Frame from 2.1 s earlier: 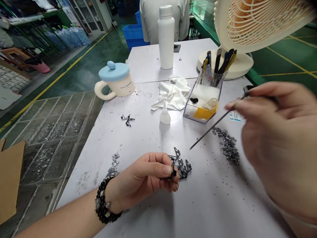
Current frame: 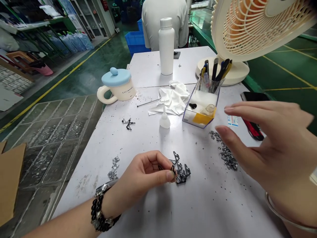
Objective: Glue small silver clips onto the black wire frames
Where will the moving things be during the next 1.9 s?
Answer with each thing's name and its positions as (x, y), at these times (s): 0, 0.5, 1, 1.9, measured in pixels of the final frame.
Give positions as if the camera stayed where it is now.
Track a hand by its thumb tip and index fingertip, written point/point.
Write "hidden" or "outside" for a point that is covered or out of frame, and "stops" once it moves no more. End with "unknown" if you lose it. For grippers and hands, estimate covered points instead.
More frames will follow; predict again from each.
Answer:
black wire frame: (173, 171) (174, 170) (178, 184) hidden
left hand: (176, 174)/(170, 172) (176, 177)/(169, 175) (180, 188)/(176, 184) (142, 123)/(141, 120)
right hand: (218, 132)/(225, 116) (185, 170)/(181, 156) (181, 184)/(180, 181) (183, 178)/(182, 165)

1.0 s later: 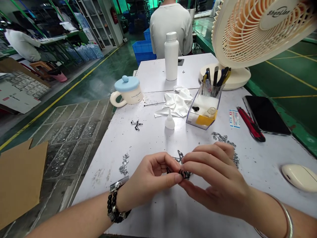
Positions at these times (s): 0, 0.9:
left hand: (184, 177)/(180, 173) (151, 122)/(150, 121)
right hand: (185, 174)/(184, 170) (187, 171)/(185, 160)

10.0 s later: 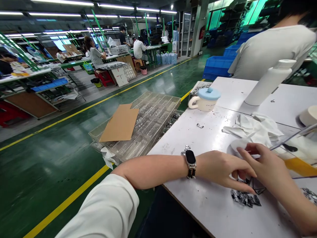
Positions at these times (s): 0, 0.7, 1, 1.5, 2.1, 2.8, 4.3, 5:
small white glue bottle: (240, 147) (278, 169) (310, 188) outside outside outside outside (229, 134)
black wire frame: hidden (263, 199) (273, 211) (273, 218) (273, 217) (273, 217) (280, 231) hidden
left hand: (255, 195)/(252, 179) (267, 212)/(260, 190) (275, 226)/(267, 198) (269, 225)/(271, 207) (270, 226)/(272, 208) (269, 225)/(267, 205) outside/(276, 220) outside

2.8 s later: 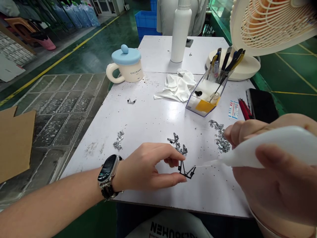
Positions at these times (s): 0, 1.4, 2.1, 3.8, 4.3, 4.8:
small white glue bottle: (270, 151) (211, 109) (158, 101) stops
black wire frame: (186, 171) (190, 181) hidden hidden hidden (196, 152)
left hand: (184, 181)/(182, 162) (190, 197)/(188, 173) (186, 216)/(189, 199) unknown
right hand: (250, 141)/(260, 149) (211, 110)/(222, 112) (133, 131)/(129, 132) unknown

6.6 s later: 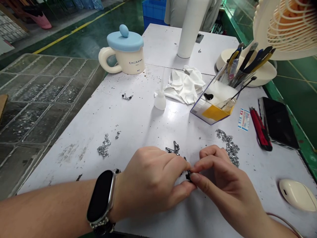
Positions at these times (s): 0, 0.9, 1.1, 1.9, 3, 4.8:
black wire frame: (189, 176) (189, 176) (190, 178) (201, 175) (202, 178) (195, 155)
left hand: (191, 178)/(185, 171) (194, 179)/(186, 171) (193, 183)/(185, 174) (200, 188)/(188, 167) (189, 172)/(196, 172) (193, 163)/(192, 148)
right hand: (193, 174)/(193, 174) (193, 175)/(194, 176) (193, 178)/(194, 179) (208, 183)/(207, 164) (203, 178)/(204, 173) unknown

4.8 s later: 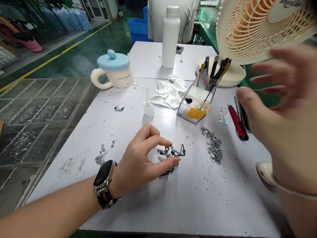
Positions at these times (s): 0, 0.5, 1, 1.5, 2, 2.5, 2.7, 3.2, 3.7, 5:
thin metal applicator rod: (208, 97) (208, 100) (215, 129) (203, 136) (242, 92) (221, 95) (208, 94) stops

